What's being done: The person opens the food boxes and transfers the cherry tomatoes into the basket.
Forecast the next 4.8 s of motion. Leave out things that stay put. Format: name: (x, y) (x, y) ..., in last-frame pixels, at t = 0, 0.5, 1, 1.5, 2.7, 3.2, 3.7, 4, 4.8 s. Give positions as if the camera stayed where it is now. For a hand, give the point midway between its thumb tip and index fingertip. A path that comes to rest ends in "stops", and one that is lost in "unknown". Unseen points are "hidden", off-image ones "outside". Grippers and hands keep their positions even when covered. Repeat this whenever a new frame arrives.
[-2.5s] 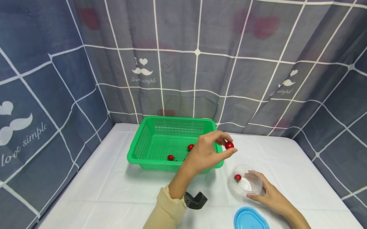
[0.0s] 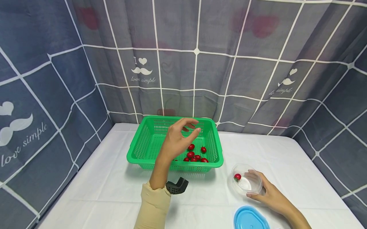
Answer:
red cherry tomato: (195, 146) (193, 157) stops
left hand: (198, 127) (205, 131) (215, 136) (226, 143) (248, 164) (251, 173) (249, 178) (248, 181) (250, 188)

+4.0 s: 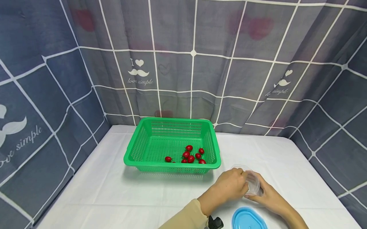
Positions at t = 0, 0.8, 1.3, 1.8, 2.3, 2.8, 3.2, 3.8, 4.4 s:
red cherry tomato with green stem: hidden hidden hidden hidden (252, 184) (252, 184) (252, 181) (253, 174) (251, 165)
left hand: (246, 182) (248, 189) (247, 189) (251, 190) (253, 188) (253, 186) (254, 182) (255, 174) (253, 167)

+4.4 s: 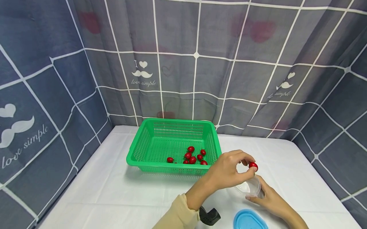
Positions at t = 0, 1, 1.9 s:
red cherry tomato with green stem: (253, 167) (232, 148) (205, 132)
left hand: (255, 169) (233, 150) (205, 133)

